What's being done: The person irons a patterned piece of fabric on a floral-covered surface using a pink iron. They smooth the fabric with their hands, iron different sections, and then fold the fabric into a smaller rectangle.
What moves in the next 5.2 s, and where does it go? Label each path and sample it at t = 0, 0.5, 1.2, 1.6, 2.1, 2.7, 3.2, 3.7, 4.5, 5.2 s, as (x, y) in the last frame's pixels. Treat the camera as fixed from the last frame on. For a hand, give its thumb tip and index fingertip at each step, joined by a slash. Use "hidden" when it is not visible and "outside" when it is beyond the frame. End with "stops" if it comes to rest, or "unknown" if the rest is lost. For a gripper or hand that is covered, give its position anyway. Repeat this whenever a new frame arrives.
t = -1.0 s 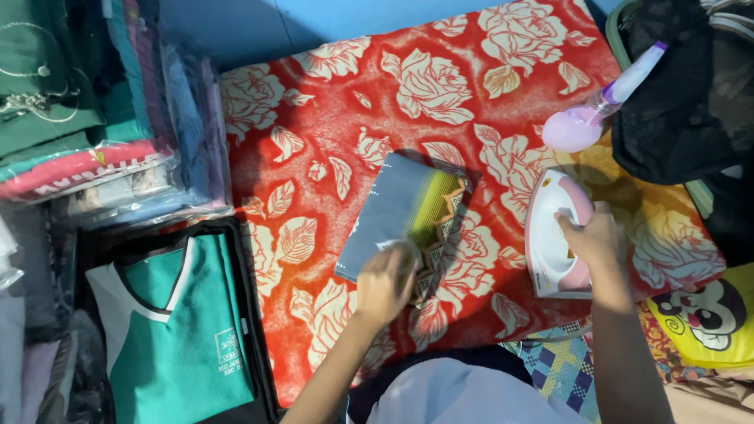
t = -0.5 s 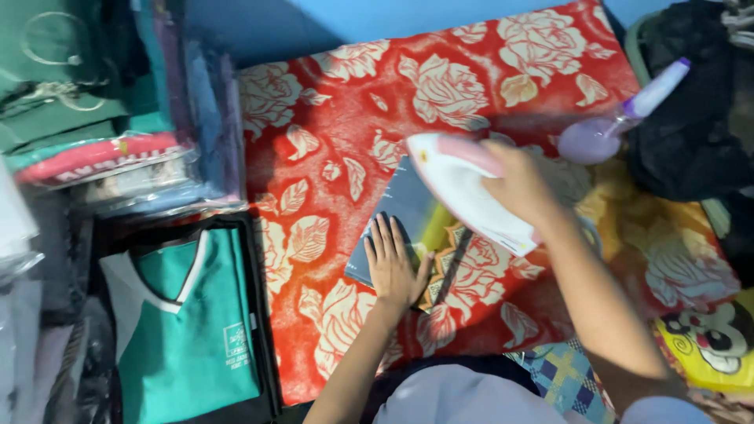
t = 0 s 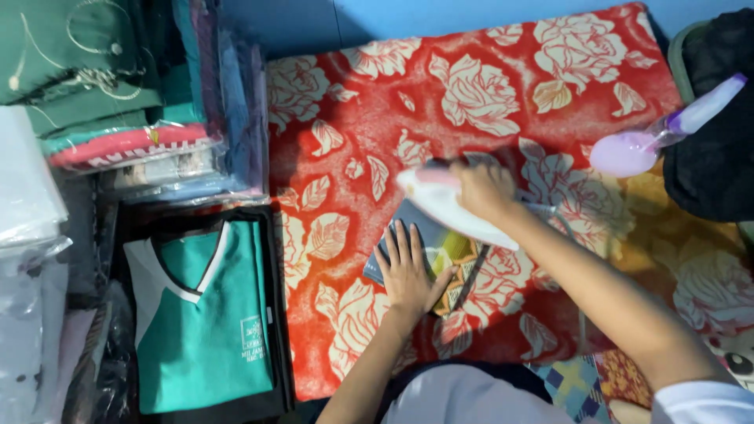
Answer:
pink and white iron: (459, 205) (453, 220) (433, 238) (438, 272) (484, 208) (522, 232) (473, 272) (499, 215) (506, 219) (429, 234)
left hand: (458, 271)/(413, 226) (433, 278)/(390, 247) (409, 282)/(371, 255) (341, 274)/(314, 261) (431, 259)/(400, 226) (390, 272)/(383, 241) (399, 272)/(379, 246) (396, 271)/(384, 246) (397, 271)/(384, 246) (375, 277)/(356, 256)
right hand: (460, 186)/(456, 174) (454, 203)/(449, 186) (427, 225)/(422, 209) (444, 257)/(434, 241) (492, 185)/(496, 167) (522, 217)/(525, 212) (467, 262)/(474, 261) (500, 194)/(507, 194) (510, 195)/(515, 200) (422, 224)/(425, 215)

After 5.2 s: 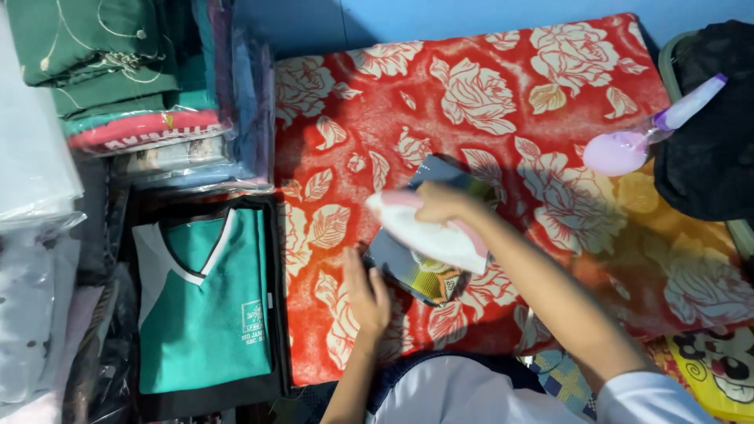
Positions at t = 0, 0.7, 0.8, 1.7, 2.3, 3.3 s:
pink and white iron: (429, 230) (526, 207) (552, 225) (577, 239) stops
folded grey and yellow patterned fabric: (430, 236) (438, 223) (439, 224) (432, 233) (200, 284) (175, 290)
left hand: (374, 270)/(357, 248) (392, 272)/(374, 266) (398, 274)/(385, 273) (426, 290)/(417, 293) (182, 352)/(176, 340) (228, 296)/(199, 264)
right hand: (421, 219)/(425, 212) (528, 195)/(532, 190) (557, 206)/(559, 203) (448, 236)/(452, 225) (263, 272)/(274, 240) (206, 248)/(193, 220)

